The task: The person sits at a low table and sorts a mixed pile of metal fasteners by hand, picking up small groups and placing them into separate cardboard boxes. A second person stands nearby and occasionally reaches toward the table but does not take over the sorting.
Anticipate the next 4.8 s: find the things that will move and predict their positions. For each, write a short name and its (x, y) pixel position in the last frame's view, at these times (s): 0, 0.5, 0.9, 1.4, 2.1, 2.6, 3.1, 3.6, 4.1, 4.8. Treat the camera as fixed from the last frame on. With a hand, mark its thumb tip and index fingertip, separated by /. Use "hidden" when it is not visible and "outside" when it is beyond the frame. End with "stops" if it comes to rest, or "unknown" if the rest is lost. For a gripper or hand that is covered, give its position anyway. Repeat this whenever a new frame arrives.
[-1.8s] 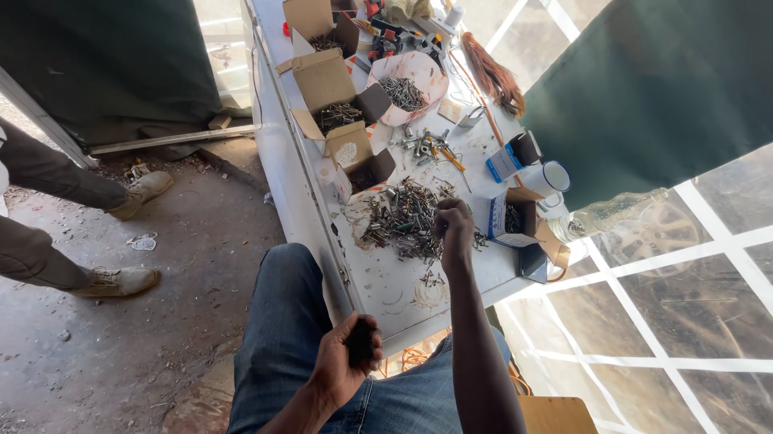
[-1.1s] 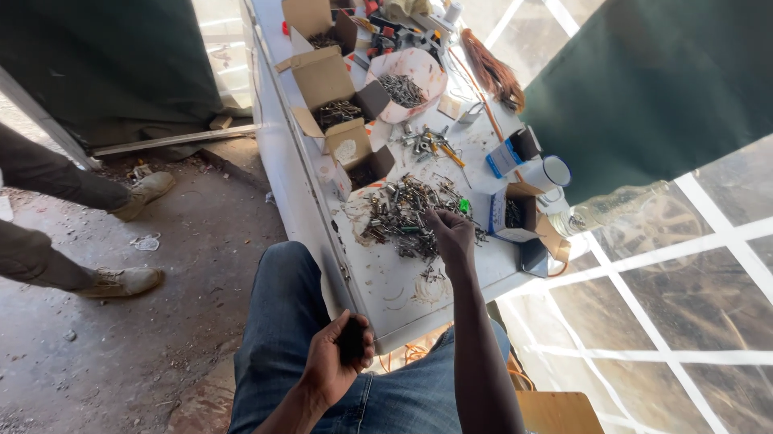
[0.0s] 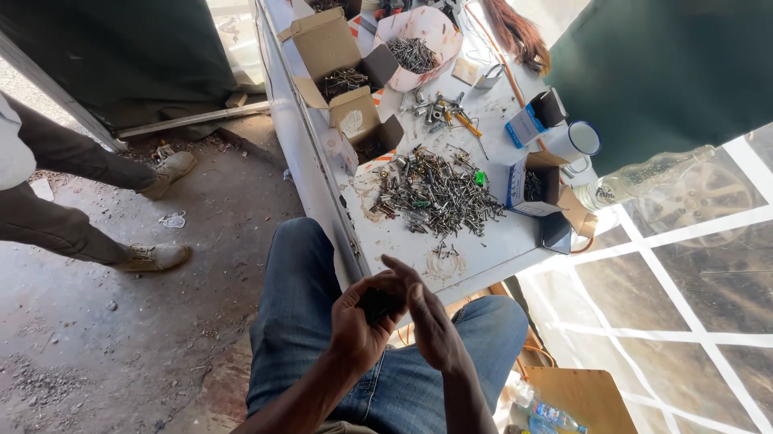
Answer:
handful of black screws: (378, 304) (381, 321) (346, 199) (352, 185) hidden hidden hidden hidden hidden hidden
pile of mixed metal fasteners: (435, 193) (435, 193) (435, 193) (435, 193) (435, 193) (435, 193) (435, 193) (442, 183) (430, 175) (443, 186)
left hand: (376, 283)/(390, 277) (388, 294)/(391, 307) (346, 171)/(353, 184) (342, 162)/(355, 167) (568, 162)/(560, 174) (586, 169)/(563, 165) (444, 172)/(443, 175) (448, 224)/(436, 190) (430, 210)/(425, 184) (437, 228)/(445, 215)
right hand: (415, 286)/(384, 258) (474, 210)/(478, 199) (463, 209)/(475, 193) (459, 207)/(478, 190) (448, 215)/(468, 194) (454, 208)/(470, 195) (535, 225)/(515, 209) (461, 203)/(482, 190) (438, 183)/(444, 165) (498, 216)/(506, 212)

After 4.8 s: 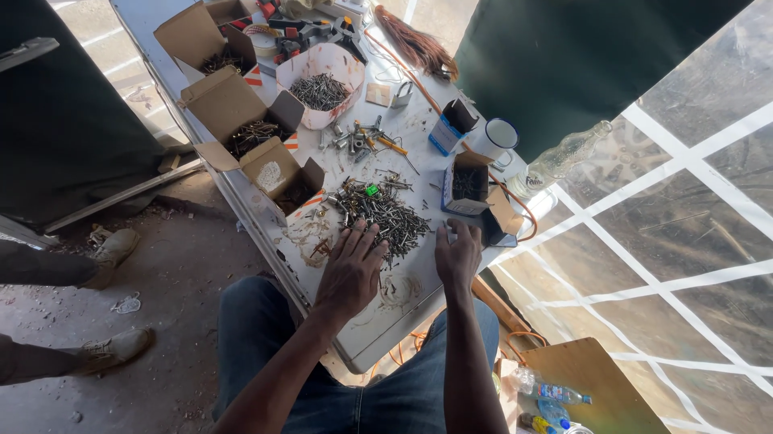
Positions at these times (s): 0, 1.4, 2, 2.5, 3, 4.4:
left hand: (382, 259)/(388, 243) (330, 242)/(338, 220) (321, 239)/(322, 219) (311, 238)/(308, 214) (305, 237)/(304, 213) (311, 235)/(315, 215)
right hand: (442, 228)/(449, 222) (424, 225)/(422, 223) (391, 241)/(395, 231) (373, 253)/(382, 242) (341, 267)/(345, 259) (361, 241)/(363, 234)

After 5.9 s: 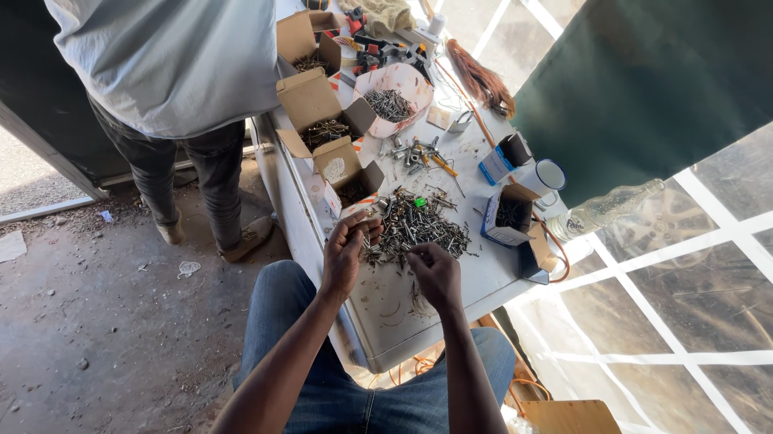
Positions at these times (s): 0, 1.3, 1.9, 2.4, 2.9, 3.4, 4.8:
right hand: (408, 257)/(409, 252) (421, 243)/(420, 245) (413, 245)/(413, 244) (367, 262)/(368, 255) (408, 245)/(409, 246) (419, 250)/(422, 256) (443, 248)/(432, 258)

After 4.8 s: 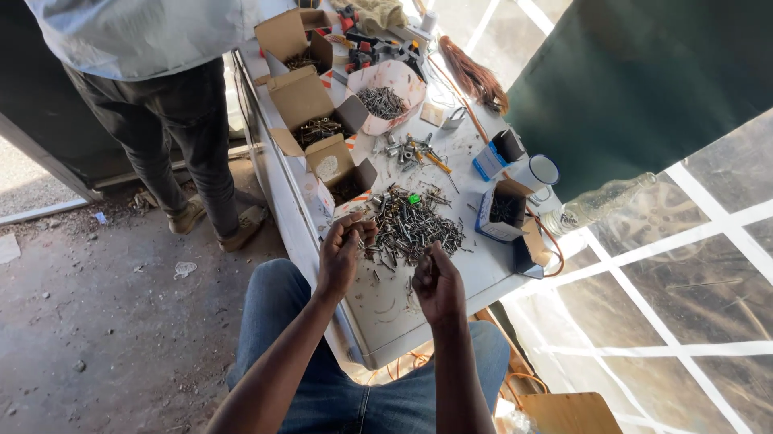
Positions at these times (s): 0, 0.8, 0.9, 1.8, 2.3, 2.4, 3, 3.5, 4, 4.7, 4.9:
small bunch of dark screws: (429, 270) (445, 270) (446, 270) (447, 274) (448, 276) (449, 275) hidden hidden (451, 278) stops
right hand: (437, 242)/(427, 252) (445, 252)/(444, 255) (445, 253)/(444, 255) (436, 259)/(435, 260) (445, 259)/(441, 258) (444, 259)/(441, 258) (427, 261)/(431, 258) (445, 256)/(445, 269) (451, 259)/(450, 266) (422, 262)/(421, 260) (462, 261)/(455, 260)

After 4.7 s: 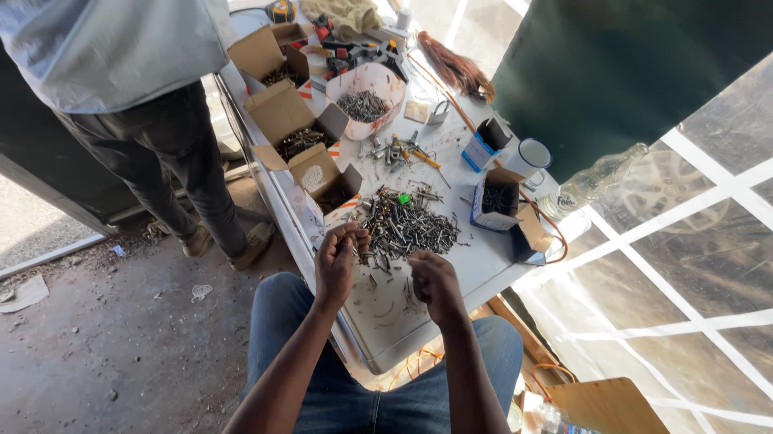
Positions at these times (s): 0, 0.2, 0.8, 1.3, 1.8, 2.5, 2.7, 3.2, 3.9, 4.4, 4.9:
left hand: (347, 237)/(356, 225) (351, 239)/(358, 227) (378, 227)/(366, 219) (374, 216)/(373, 215) (368, 214)/(371, 214) (368, 201)/(373, 209) (391, 207)/(380, 221) (397, 227)/(390, 232) (383, 207)/(380, 215) (378, 210)/(378, 223) (411, 207)/(408, 222)
right hand: (413, 262)/(413, 260) (452, 257)/(446, 256) (466, 242)/(449, 257) stops

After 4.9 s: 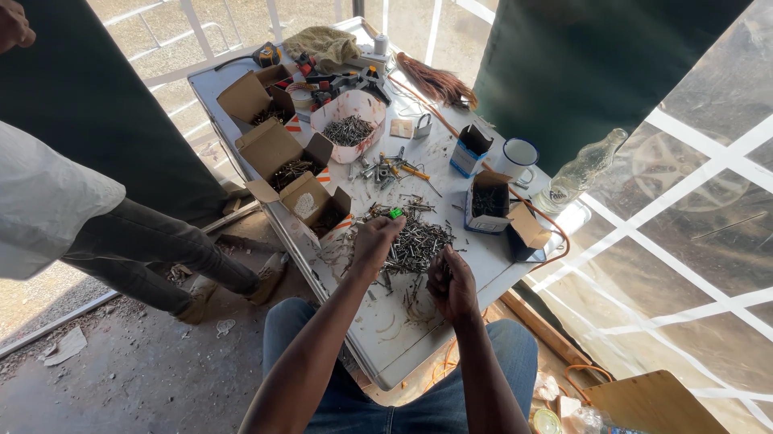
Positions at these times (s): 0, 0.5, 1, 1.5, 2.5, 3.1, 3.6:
left hand: (400, 218)/(400, 233) (404, 234)/(402, 239) (420, 230)/(417, 230) (410, 243)/(409, 247) (405, 243)/(407, 243) (360, 257)/(356, 277) (361, 257)/(349, 281)
right hand: (449, 245)/(437, 262) (449, 246)/(437, 263) (451, 245)/(439, 262) (453, 247)/(441, 265) (452, 247)/(441, 264) (435, 225)/(441, 232) (428, 234)/(434, 232)

